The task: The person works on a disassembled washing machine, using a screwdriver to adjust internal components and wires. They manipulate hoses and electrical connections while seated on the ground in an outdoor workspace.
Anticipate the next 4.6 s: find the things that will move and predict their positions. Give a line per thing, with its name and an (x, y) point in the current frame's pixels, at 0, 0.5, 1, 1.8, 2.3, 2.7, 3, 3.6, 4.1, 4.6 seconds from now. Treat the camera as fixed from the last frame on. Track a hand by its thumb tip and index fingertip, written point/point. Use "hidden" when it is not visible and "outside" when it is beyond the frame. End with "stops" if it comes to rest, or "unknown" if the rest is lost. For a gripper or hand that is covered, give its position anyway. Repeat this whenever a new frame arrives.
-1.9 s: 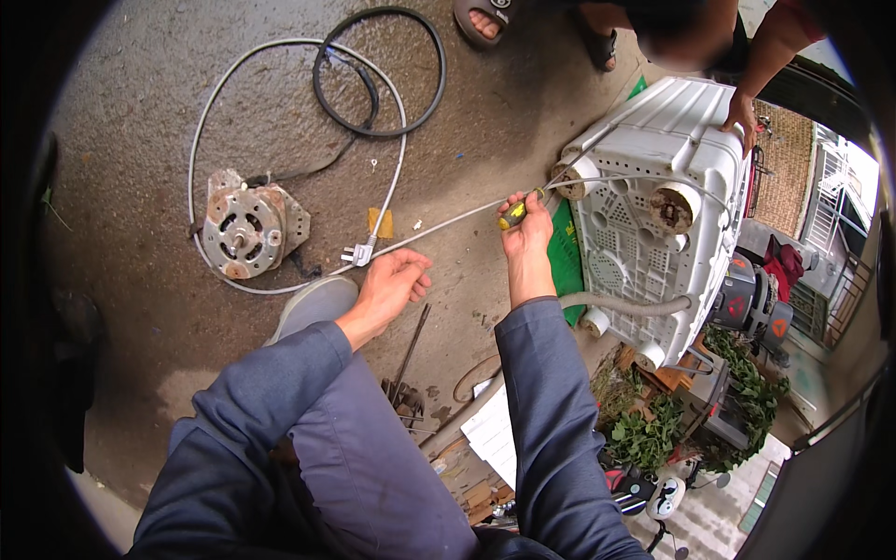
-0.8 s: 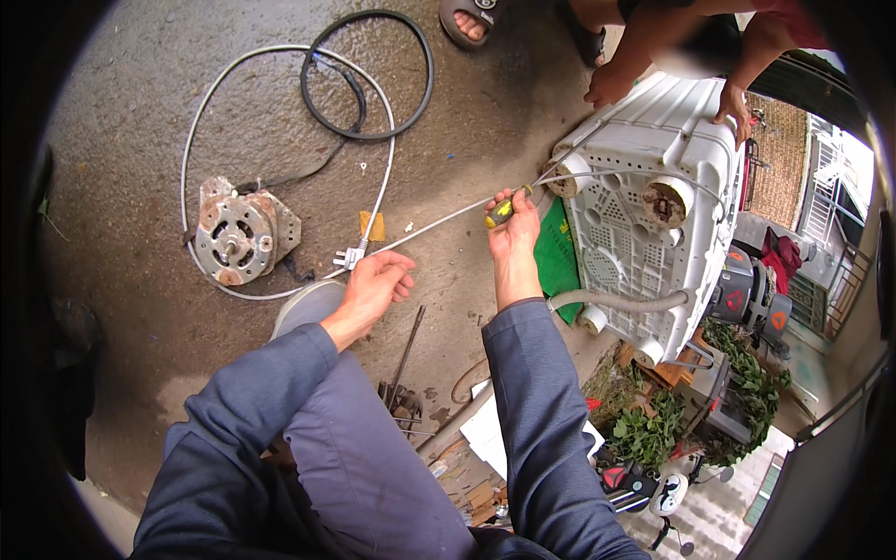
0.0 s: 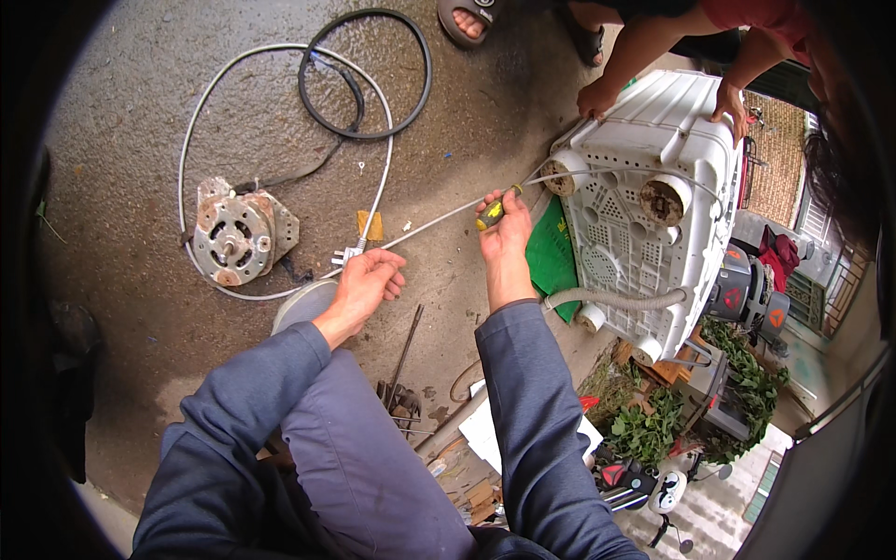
yellow and grey long screwdriver: (505, 203) (504, 203) (508, 200) (511, 196) (510, 192) (511, 193) (513, 194) (519, 196) (527, 191) (514, 197)
right hand: (512, 191)/(508, 192) (511, 192)/(507, 193) (515, 188)/(511, 190) (520, 185)/(514, 187) (519, 181)/(512, 183) (518, 182)/(515, 184) (517, 180)/(512, 183) (530, 194)/(518, 188) (535, 181)/(524, 183) (520, 188)/(510, 189)

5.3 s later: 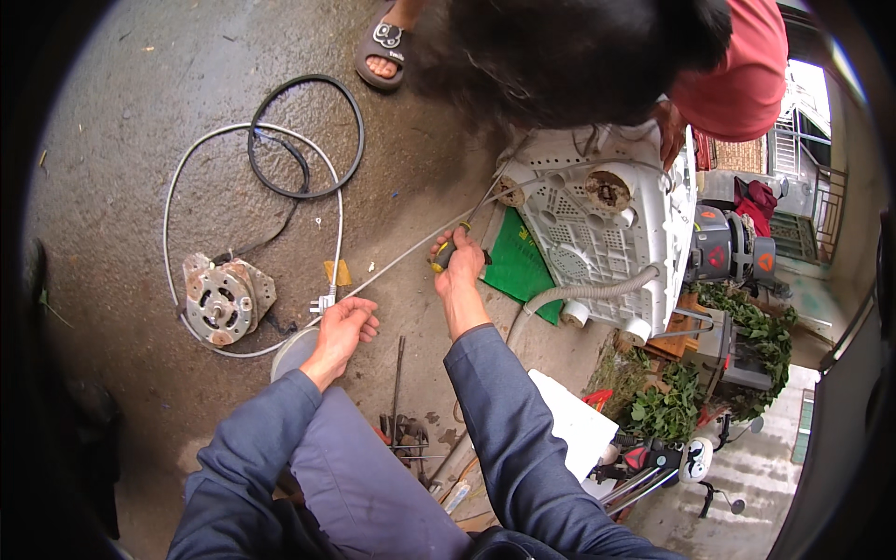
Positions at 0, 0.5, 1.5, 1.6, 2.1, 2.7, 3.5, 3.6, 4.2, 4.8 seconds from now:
yellow and grey long screwdriver: (456, 239) (459, 243) (468, 231) (468, 229) (478, 225) (479, 224) (473, 222) stops
left hand: (366, 309)/(374, 308) (364, 323)/(372, 320) (368, 340)/(374, 340) stops
right hand: (461, 226)/(455, 231) (467, 227)/(458, 231) (473, 219)/(463, 224) (474, 219)/(464, 223) (483, 214)/(476, 219) (484, 212)/(476, 215) (479, 211)/(472, 211) stops

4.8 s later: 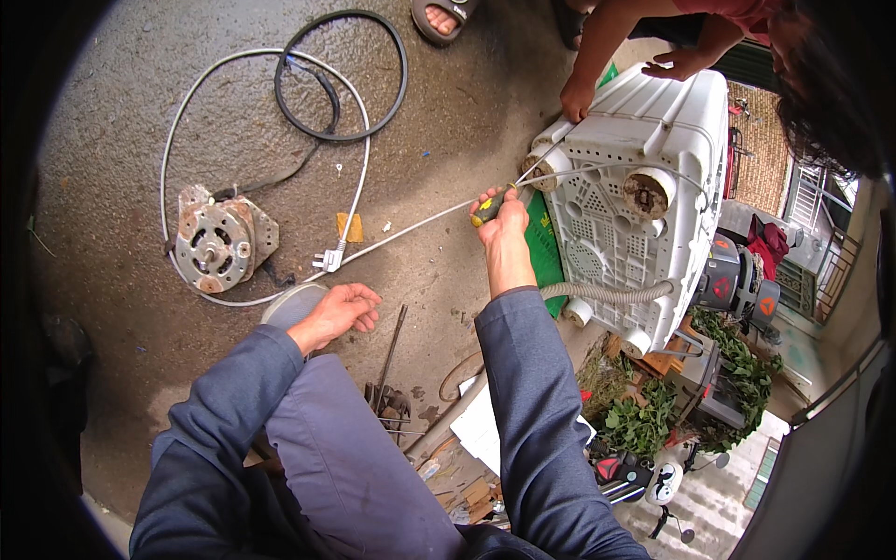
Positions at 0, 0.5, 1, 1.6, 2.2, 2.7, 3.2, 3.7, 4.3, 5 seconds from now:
yellow and grey long screwdriver: (501, 196) (504, 194) (508, 189) (509, 189) (503, 193) (511, 186) (508, 178) stops
left hand: (371, 304)/(377, 304) (398, 292)/(401, 296) (494, 206)/(481, 208) (494, 206)/(483, 215) (491, 200)/(482, 204) (493, 187)/(496, 208) (505, 180)/(505, 180) (511, 177)/(505, 169) stops
right hand: (508, 183)/(499, 187) (515, 190)/(501, 187) (515, 189)/(497, 190) (504, 195)/(499, 192) (507, 187)/(500, 191) (508, 191)/(505, 190) (522, 241)/(513, 238) (505, 279)/(498, 272) (502, 294)/(497, 286) (484, 299)/(476, 292)

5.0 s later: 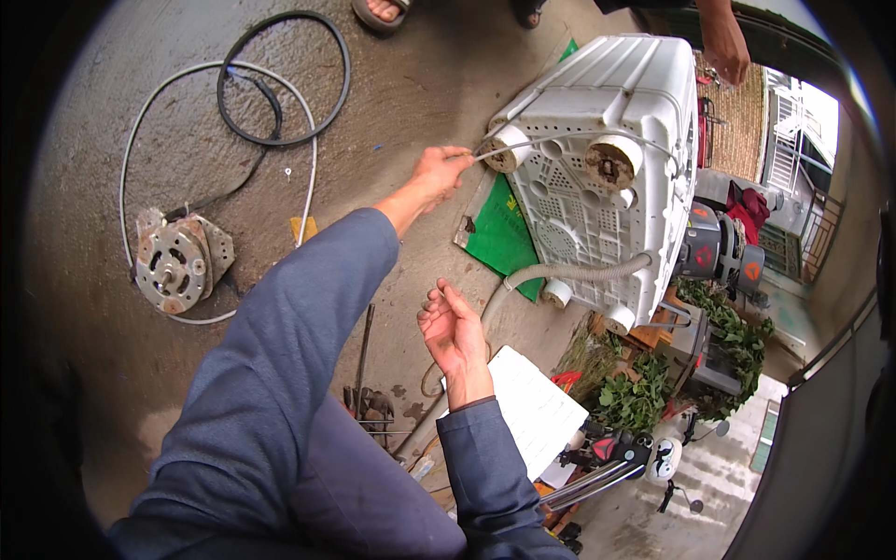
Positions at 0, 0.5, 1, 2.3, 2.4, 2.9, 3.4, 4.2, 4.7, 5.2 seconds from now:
yellow and grey long screwdriver: (465, 157) (411, 192) (428, 431) (369, 438) (373, 441) (368, 460) (364, 463) (376, 456) (376, 443) (373, 441)
left hand: (472, 162)/(467, 154) (409, 210)/(409, 197) (399, 445)/(410, 417) (344, 287)/(342, 273) (350, 267)/(353, 251) (385, 236)/(388, 232) (393, 208)/(393, 205) (278, 309)/(279, 297) (357, 393)/(358, 368) (462, 548)/(485, 531)
right hand: (450, 289)/(441, 283) (431, 339)/(422, 332) (446, 429)/(439, 413) (360, 440)/(355, 447) (358, 447)/(358, 451) (356, 480)/(357, 476) (353, 476)/(351, 471) (356, 469)/(354, 464) (355, 453)/(353, 448) (353, 444)/(350, 441)

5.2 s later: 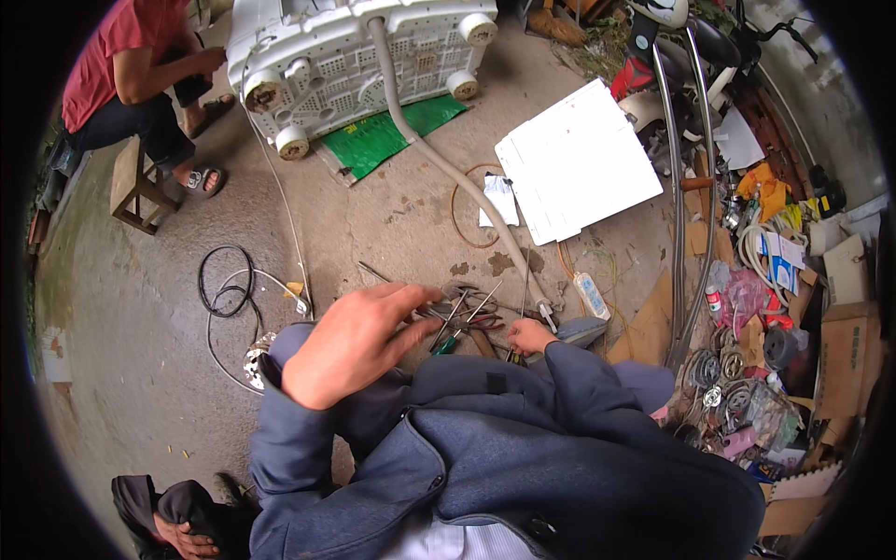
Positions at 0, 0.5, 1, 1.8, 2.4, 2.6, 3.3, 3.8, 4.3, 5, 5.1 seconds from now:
yellow and grey long screwdriver: (522, 319) (520, 320) (520, 315) (520, 321) (521, 317) (520, 315) (512, 334) (521, 320) (515, 312) (516, 334) (516, 334)
grey power cord with plug: (309, 304) (309, 304) (309, 304) (309, 304) (309, 304) (309, 304) (312, 273) (324, 248) (204, 335) (176, 418) (174, 418)
left hand: (412, 334)/(416, 299) (414, 326)/(402, 313) (429, 315)/(412, 308) (440, 300)/(432, 301) (437, 322)/(424, 300) (435, 318)/(420, 297) (320, 267)/(307, 266) (327, 236)/(323, 242) (200, 325)/(208, 330) (170, 423)/(177, 417) (168, 424)/(175, 418)
right hand: (509, 339)/(510, 339) (503, 340)/(504, 341) (505, 341)/(504, 341) (510, 339)/(509, 338) (509, 338)/(508, 339) (510, 339)/(509, 339) (539, 347)/(539, 347) (552, 368)/(554, 365) (520, 331)/(519, 330) (462, 240)/(462, 238) (451, 239)/(451, 238)

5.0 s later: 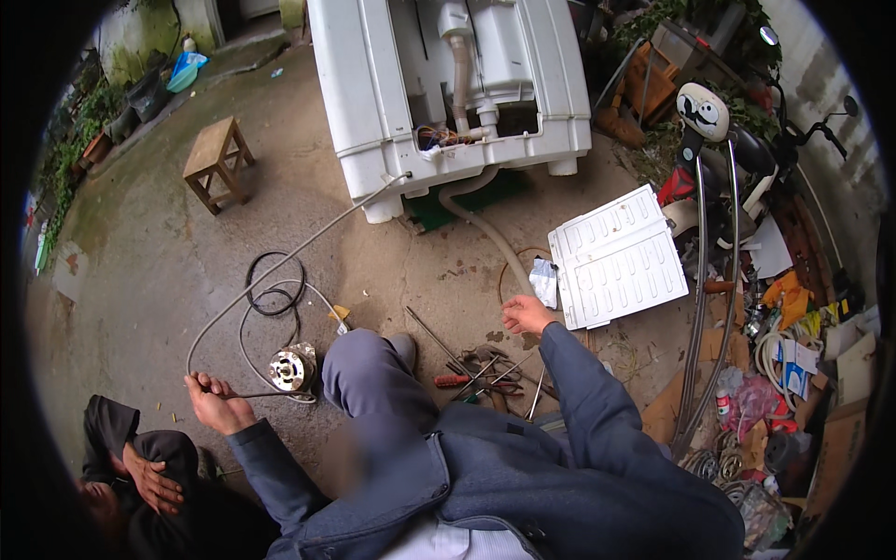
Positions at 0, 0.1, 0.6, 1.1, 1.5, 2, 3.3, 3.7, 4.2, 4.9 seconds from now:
grey power cord with plug: (192, 377) (190, 375) (208, 347) (218, 346) (227, 357) (273, 351) (376, 362) (382, 348) (351, 379) (358, 379)
white washing machine: (448, 87) (448, 87) (448, 87) (448, 87) (448, 87) (448, 87) (492, 87) (483, 94) (461, 98) (429, 117)
left hand: (185, 377)/(196, 375) (183, 377)/(194, 375) (197, 346)/(207, 344) (206, 343)/(217, 342) (214, 350)/(225, 349) (270, 349)/(278, 351) (363, 353)/(364, 355) (384, 342)/(390, 349) (352, 372)/(356, 381) (358, 388)/(346, 383)
right hand: (504, 310)/(504, 309) (495, 307)/(495, 307) (497, 330)/(495, 330) (502, 376)/(500, 376) (494, 385)/(492, 386) (488, 387)/(487, 386) (377, 125)/(388, 124) (368, 119)/(385, 121) (372, 174)/(386, 177) (348, 236)/(353, 216)

